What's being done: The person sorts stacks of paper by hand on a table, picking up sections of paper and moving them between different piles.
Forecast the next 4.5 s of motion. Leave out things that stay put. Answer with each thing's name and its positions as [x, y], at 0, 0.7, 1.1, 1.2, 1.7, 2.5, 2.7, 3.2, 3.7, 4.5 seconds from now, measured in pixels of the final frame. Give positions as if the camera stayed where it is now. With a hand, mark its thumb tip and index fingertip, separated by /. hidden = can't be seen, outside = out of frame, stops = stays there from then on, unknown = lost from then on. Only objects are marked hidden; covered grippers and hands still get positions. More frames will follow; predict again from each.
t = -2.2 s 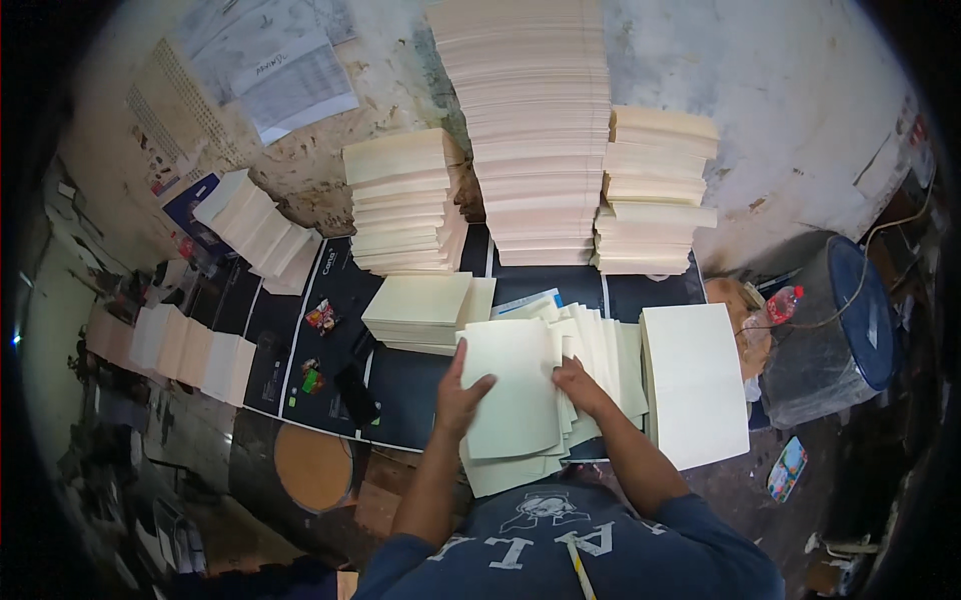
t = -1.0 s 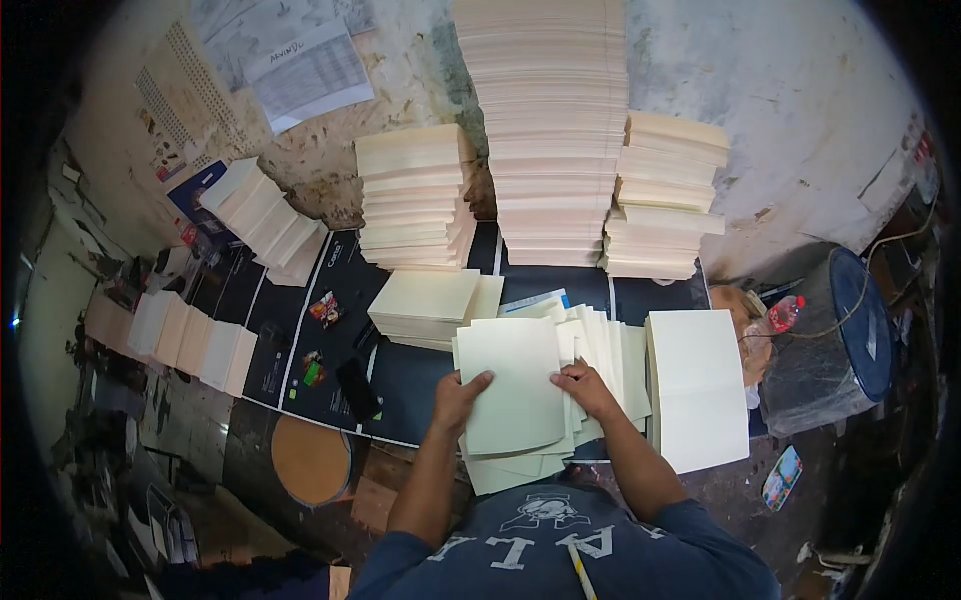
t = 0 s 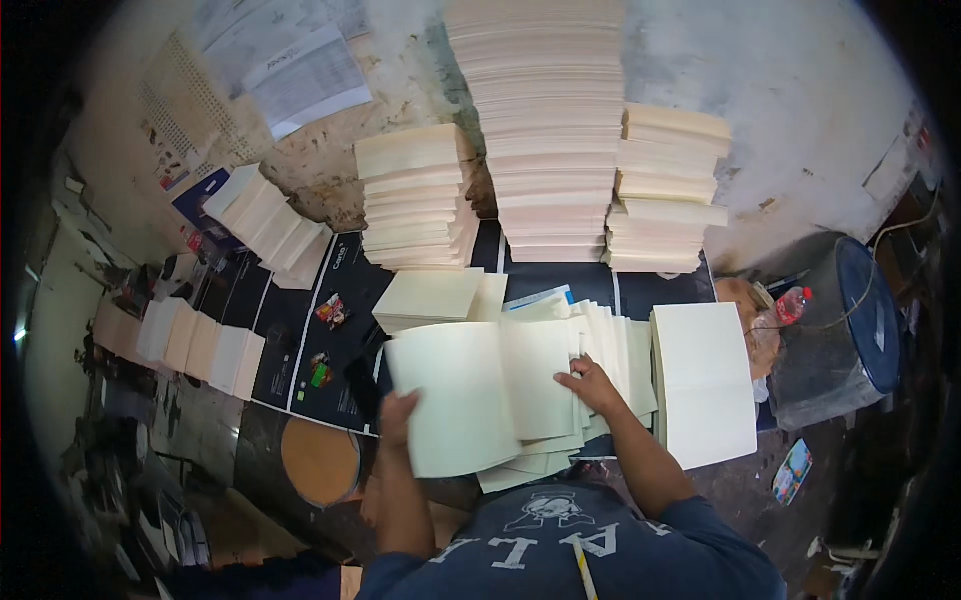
thick bundle of folded cream sheets: [571, 384] [571, 384] [571, 384] [571, 384] [571, 384] [571, 384] [571, 384] [555, 373] [536, 370] [560, 382]
thin set of folded cream sheets: [452, 399] [439, 392] [520, 391] [521, 391] [501, 386] [453, 396] [461, 394] [486, 387] hidden hidden
left hand: [421, 391]/[433, 376] [406, 382]/[426, 378] [491, 374]/[508, 374] [483, 376]/[496, 374] [474, 385]/[466, 363] [415, 383]/[408, 357] [426, 381]/[417, 356] [473, 399]/[462, 375] [501, 410]/[491, 380] [510, 401]/[492, 356]
right hand: [558, 379]/[559, 371] [562, 370]/[563, 351] [559, 375]/[564, 381] [559, 376]/[565, 381] [565, 376]/[556, 371] [555, 379]/[564, 381] [554, 382]/[563, 347] [604, 374]/[630, 365] [593, 362]/[594, 363] [603, 408]/[594, 390]

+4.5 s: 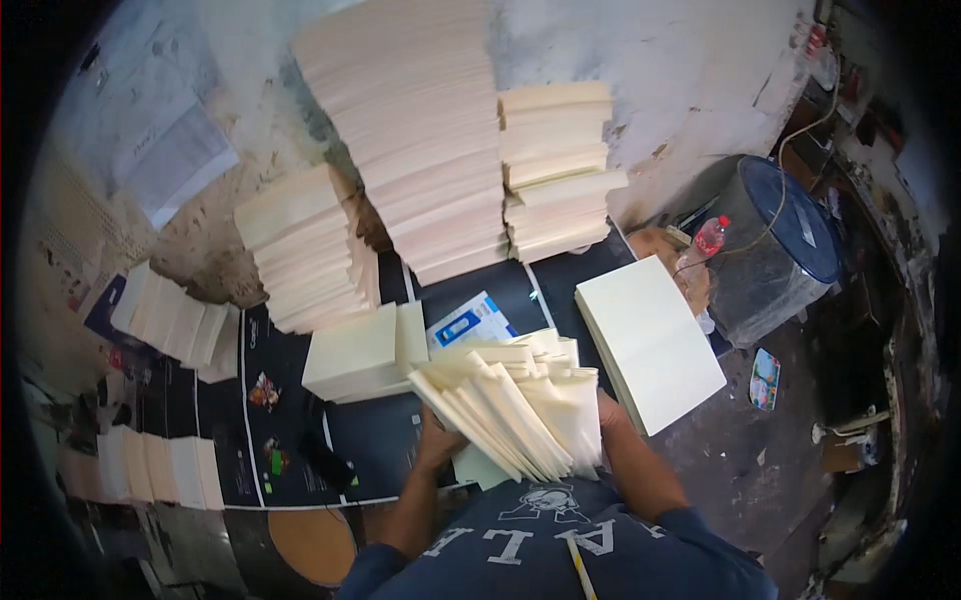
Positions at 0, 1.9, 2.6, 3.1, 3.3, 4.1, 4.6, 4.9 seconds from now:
thick bundle of folded cream sheets: [518, 405] [506, 413] [490, 405] [494, 402] [487, 406] [532, 419] [510, 376] [493, 379]
left hand: [470, 424]/[436, 385] [520, 423]/[493, 386] [486, 425]/[481, 415] [478, 419]/[476, 412] [476, 421]/[476, 415] [522, 454]/[470, 412] [499, 419]/[469, 395] [512, 419]/[479, 387]
right hand: [563, 399]/[548, 384] [484, 322]/[478, 317] [516, 413]/[502, 384] [543, 360]/[556, 343] [533, 355]/[522, 357] [544, 342]/[514, 361] [504, 303]/[501, 289] [472, 429]/[450, 367]

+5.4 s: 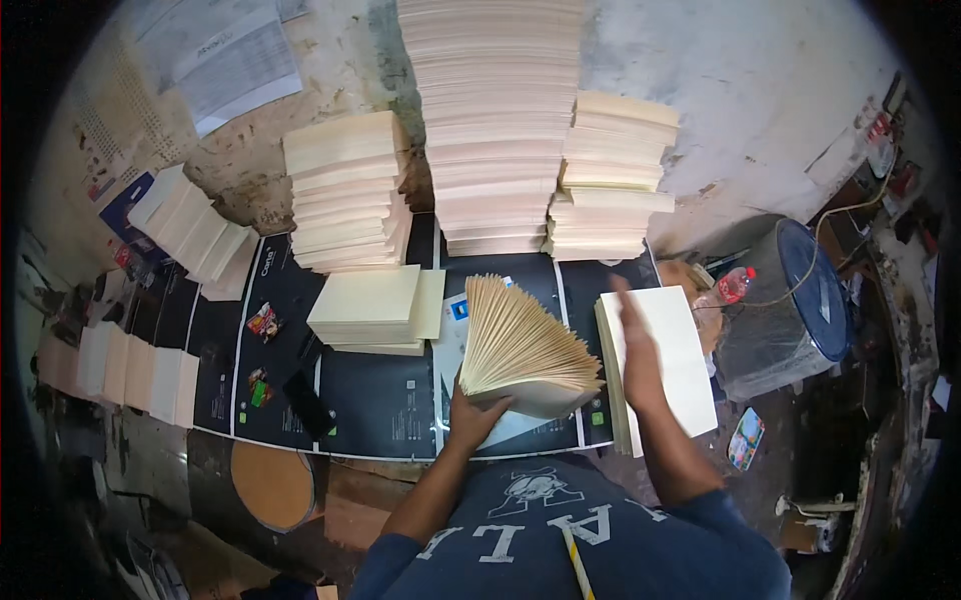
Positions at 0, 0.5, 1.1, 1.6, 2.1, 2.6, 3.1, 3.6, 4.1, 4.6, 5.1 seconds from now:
thick bundle of folded cream sheets: [522, 348] [517, 350] [517, 359] [491, 385] [480, 399] [479, 392] [490, 371] [512, 369] [516, 347] [485, 352] [501, 375]
left hand: [512, 405]/[479, 367] [512, 409]/[491, 383] [513, 410]/[490, 389] [473, 386]/[472, 375] [466, 392]/[463, 392] [465, 385]/[462, 386] [475, 385]/[454, 373] [485, 400]/[456, 357] [497, 382]/[442, 343] [484, 386]/[466, 363] [468, 429]/[420, 358]
right hand: [609, 345]/[597, 313] [592, 314]/[558, 318] [488, 280]/[464, 308] [504, 328]/[507, 315] [494, 384]/[488, 347] [502, 398]/[501, 364] [515, 352]/[528, 330] [550, 388]/[545, 348] [538, 381]/[532, 355] [514, 379]/[523, 340] [500, 403]/[479, 352]

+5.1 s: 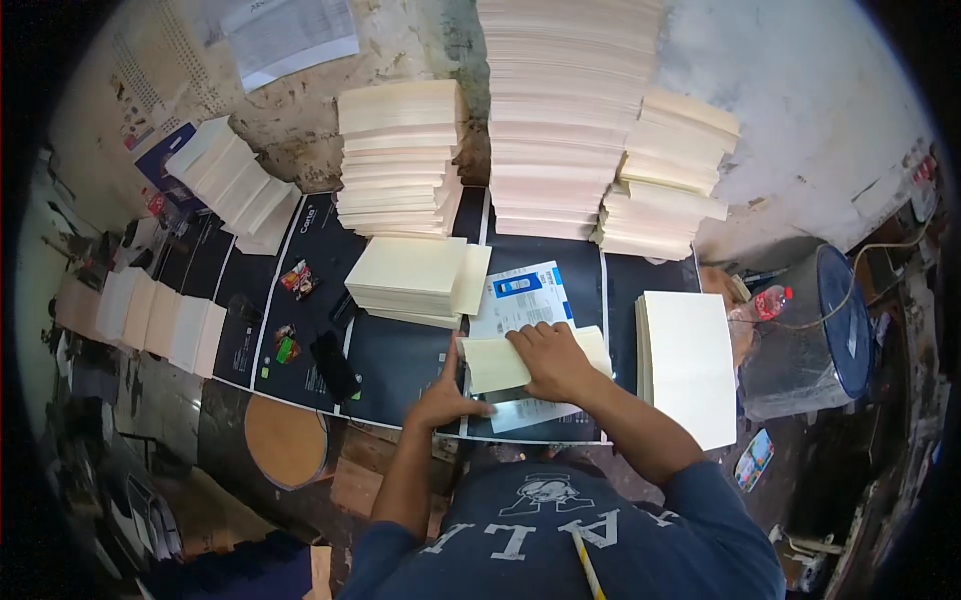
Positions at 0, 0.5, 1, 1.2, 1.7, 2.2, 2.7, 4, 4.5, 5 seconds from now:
thick bundle of folded cream sheets: [533, 360] [523, 365] [512, 319] [516, 355] [521, 368] [529, 357] [526, 382] [534, 389] [532, 363] [525, 374]
left hand: [493, 411]/[452, 335] [478, 375]/[470, 355] [478, 347]/[476, 324] [480, 379]/[471, 350] [484, 399]/[475, 383] [493, 383]/[481, 361] [525, 363]/[505, 349] [538, 367]/[507, 357] [525, 386]/[501, 351] [546, 389]/[514, 329]
right hand: [528, 389]/[514, 335] [542, 397]/[528, 335] [552, 345]/[562, 285] [560, 383]/[579, 319] [569, 390]/[576, 363] [573, 387]/[581, 364] [533, 391]/[542, 365] [554, 385]/[567, 347] [560, 397]/[571, 359] [556, 386]/[558, 361]

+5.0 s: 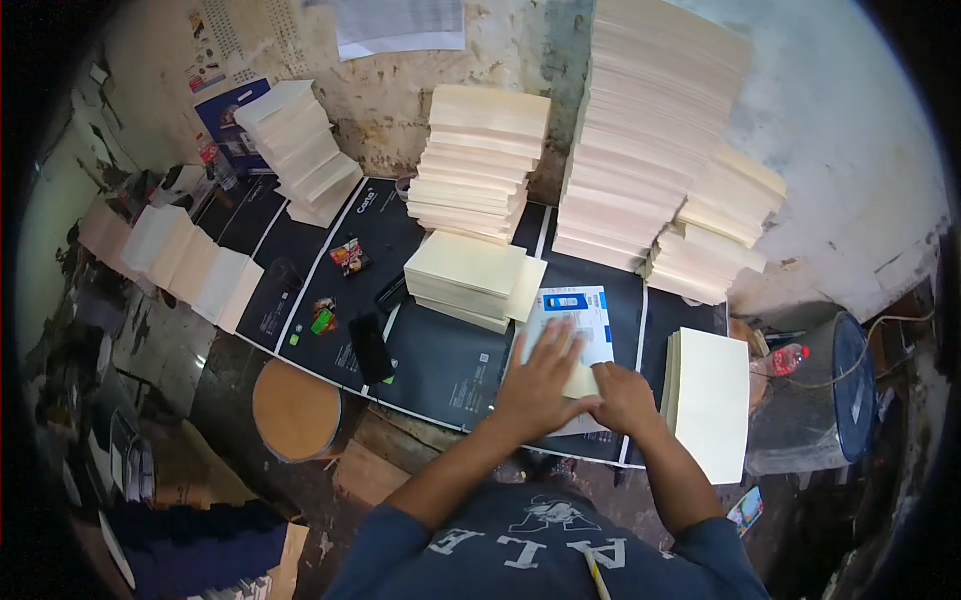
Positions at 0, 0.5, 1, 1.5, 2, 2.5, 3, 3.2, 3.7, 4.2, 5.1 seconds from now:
thick bundle of folded cream sheets: [568, 382] [600, 391] [590, 408] [608, 376] [602, 364] [609, 347] [598, 328] stops
small stack of cream paper: [466, 268] [466, 268] [466, 268] [466, 268] [457, 266] [459, 266] [441, 380] [464, 374] [457, 357] [446, 395] [440, 375]
stack of cream paper: [505, 300] [505, 300] [505, 300] [505, 300] [505, 300] [505, 300] [505, 300] [505, 300] [505, 300] [505, 300] [477, 267]
left hand: [589, 399]/[570, 337] [585, 399]/[569, 362] [576, 406]/[563, 377] [449, 302]/[449, 311] [459, 267]/[456, 277] [455, 276]/[449, 277] [432, 416]/[419, 386] [451, 407]/[432, 374] [452, 405]/[429, 379] [443, 418]/[432, 411] [452, 287]/[461, 293]
right hand: [591, 401]/[597, 377] [617, 409]/[625, 369] [612, 426]/[631, 382] [613, 397]/[614, 387] [614, 391]/[617, 384] [628, 373]/[634, 367] [508, 380]/[510, 337] [495, 375]/[488, 343] [489, 368]/[485, 340] [459, 305]/[442, 279] [469, 277]/[443, 242]

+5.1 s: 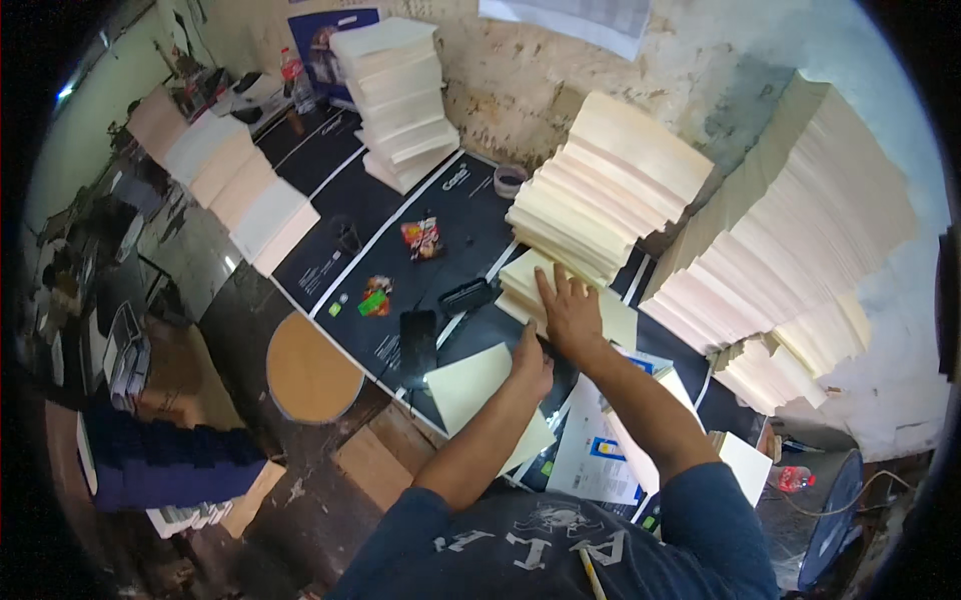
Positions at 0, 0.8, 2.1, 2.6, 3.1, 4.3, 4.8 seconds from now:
small stack of cream paper: [478, 399] [478, 399] [478, 399] [478, 399] [478, 399] [457, 412] [460, 416]
stack of cream paper: [568, 304] [558, 366] [582, 323] [566, 321] [563, 313] [518, 400] [526, 398]
left hand: [537, 320]/[539, 322] [564, 362]/[549, 338] [568, 347]/[566, 310] [571, 334]/[581, 303] [549, 340]/[536, 283] [467, 432]/[449, 424] [474, 441]/[445, 417]
right hand: [557, 313]/[544, 268] [611, 355]/[618, 314] [596, 333]/[606, 280] [631, 353]/[641, 323] [599, 342]/[616, 318] [525, 412]/[540, 387] [536, 409]/[549, 391]

